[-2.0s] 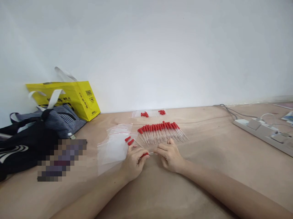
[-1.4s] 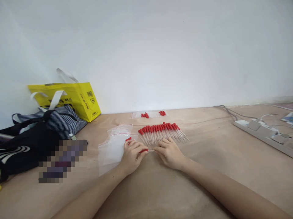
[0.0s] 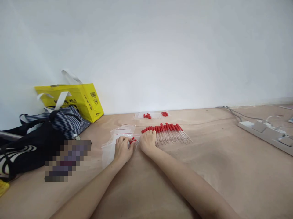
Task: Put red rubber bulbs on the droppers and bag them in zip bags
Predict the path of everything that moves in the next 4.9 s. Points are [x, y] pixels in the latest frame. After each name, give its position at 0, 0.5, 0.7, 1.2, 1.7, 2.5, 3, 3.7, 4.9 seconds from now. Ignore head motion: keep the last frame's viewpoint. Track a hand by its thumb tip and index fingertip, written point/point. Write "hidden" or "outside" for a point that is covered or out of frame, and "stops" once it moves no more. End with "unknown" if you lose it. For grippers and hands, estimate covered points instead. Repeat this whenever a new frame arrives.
red rubber bulb: [133, 141] [141, 144] [145, 149] [146, 149] [149, 155] [147, 147] [157, 127] hidden hidden
red rubber bulb: [132, 139] [132, 139] [132, 139] [132, 139] [132, 139] [132, 140] [132, 140] [132, 141] [149, 152]
clear glass dropper tube: hidden [160, 143] [159, 146] [155, 150] [156, 153] [153, 147] hidden hidden hidden
clear glass dropper tube: [142, 145] [142, 145] [142, 145] [142, 145] [142, 145] [142, 145] [142, 145] [138, 142] [157, 152]
left hand: [133, 142]/[132, 142] [139, 145]/[143, 143] [146, 150]/[147, 149] [147, 150]/[149, 150] [150, 155]/[151, 157] [145, 148]/[144, 143] [131, 143]/[133, 139] [133, 142]/[135, 142] [150, 153]/[152, 153]

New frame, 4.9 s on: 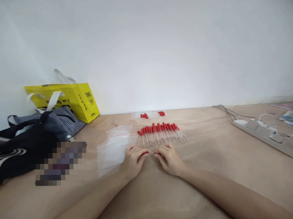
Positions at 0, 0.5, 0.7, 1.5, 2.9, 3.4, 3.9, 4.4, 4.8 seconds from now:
clear zip bag: [112, 153] [112, 153] [112, 153] [112, 153] [119, 150] [125, 148] [158, 154] [155, 159] [160, 164]
left hand: [147, 153]/[149, 153] [147, 157]/[150, 159] [148, 157]/[150, 160] [142, 153]/[145, 149] [116, 142]/[111, 136] [116, 135]/[112, 137] [149, 151]/[142, 146] [148, 156]/[147, 156] [150, 160]/[147, 168]
right hand: [157, 155]/[155, 157] [158, 155]/[155, 158] [156, 156]/[152, 159] [154, 153]/[151, 154] [170, 150]/[169, 152] [166, 151]/[167, 153] [169, 139]/[163, 138] [156, 173]/[153, 153] [167, 175]/[157, 154]

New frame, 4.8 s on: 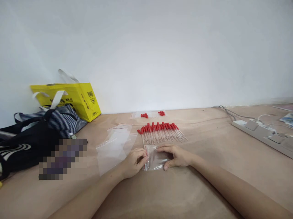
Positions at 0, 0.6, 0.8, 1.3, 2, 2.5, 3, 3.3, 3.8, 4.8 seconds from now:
dropper with red bulb: hidden hidden hidden [144, 134] [144, 132] [136, 137] [142, 153] [152, 155] stops
dropper with red bulb: [142, 136] [142, 136] [142, 136] [142, 136] [142, 136] [142, 136] [142, 136] [142, 136] [142, 136] [134, 139]
left hand: [148, 157]/[145, 165] [148, 157]/[151, 160] [152, 172]/[159, 160] [148, 160]/[153, 158] [140, 132]/[143, 134] [129, 135]/[133, 135] [134, 152]/[139, 152] [149, 156]/[148, 153] [148, 158]/[146, 153] [128, 134]/[129, 135]
right hand: [165, 172]/[155, 152] [151, 173]/[150, 144] [155, 172]/[152, 146] [156, 169]/[151, 147] [157, 169]/[152, 147] [157, 168]/[152, 147] [156, 167]/[152, 146] [153, 168]/[149, 147] [156, 168]/[150, 148] [156, 166]/[151, 149]

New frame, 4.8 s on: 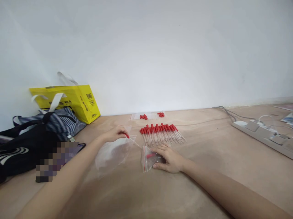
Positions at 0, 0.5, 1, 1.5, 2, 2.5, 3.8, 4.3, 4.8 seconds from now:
dropper with red bulb: [133, 141] [130, 159] [152, 162] [151, 160] [150, 159] [150, 159] hidden hidden hidden
dropper with red bulb: [143, 136] [143, 136] [143, 136] [143, 136] [143, 134] [131, 139] [151, 159] [152, 162] [152, 158]
left hand: [127, 136]/[128, 137] [125, 158]/[128, 159] [147, 164]/[148, 162] [141, 152]/[140, 152] [143, 133]/[144, 131] [126, 139]/[124, 138] [144, 162]/[148, 153] [143, 165]/[149, 160] [143, 163]/[150, 157]
right hand: [154, 169]/[150, 152] [154, 169]/[150, 151] [154, 169]/[149, 152] [154, 169]/[149, 151] [152, 167]/[148, 150] [153, 167]/[149, 150] [162, 167]/[158, 147] [160, 172]/[154, 151] [160, 169]/[155, 157]

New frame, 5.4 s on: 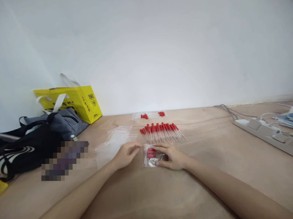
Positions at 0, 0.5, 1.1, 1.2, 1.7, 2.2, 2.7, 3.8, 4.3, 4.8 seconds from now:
dropper with red bulb: [145, 135] [145, 133] [125, 139] [123, 145] [130, 156] [147, 159] [155, 162] [153, 160] stops
dropper with red bulb: hidden hidden hidden hidden [145, 136] [145, 136] [145, 136] [143, 134] [124, 145] [131, 154]
left hand: [139, 148]/[143, 146] [145, 124]/[151, 124] [116, 138]/[119, 135] [113, 146]/[116, 142] [118, 156]/[124, 154] [140, 160]/[144, 158] [148, 163]/[145, 164] [142, 126]/[141, 126] [121, 135]/[121, 137] [126, 146]/[126, 148]

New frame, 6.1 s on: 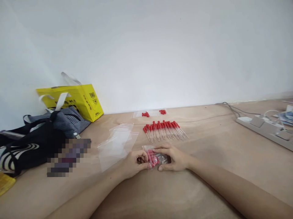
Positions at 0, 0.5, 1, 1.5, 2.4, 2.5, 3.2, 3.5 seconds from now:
clear zip bag: [157, 158] [156, 158] [156, 158] [141, 169] [138, 148] [138, 147] [139, 144] [139, 143]
left hand: [151, 165]/[146, 164] [149, 162]/[147, 161] [145, 159]/[146, 155] [129, 167]/[129, 170] [132, 161]/[136, 160] [132, 160]/[135, 160] [133, 155]/[135, 156] [145, 152]/[147, 152]
right hand: [161, 173]/[152, 151] [165, 172]/[155, 150] [164, 174]/[154, 152] [162, 176]/[153, 155] [150, 156]/[147, 153] [150, 155]/[148, 153] [150, 149]/[153, 153] [149, 149]/[152, 154]

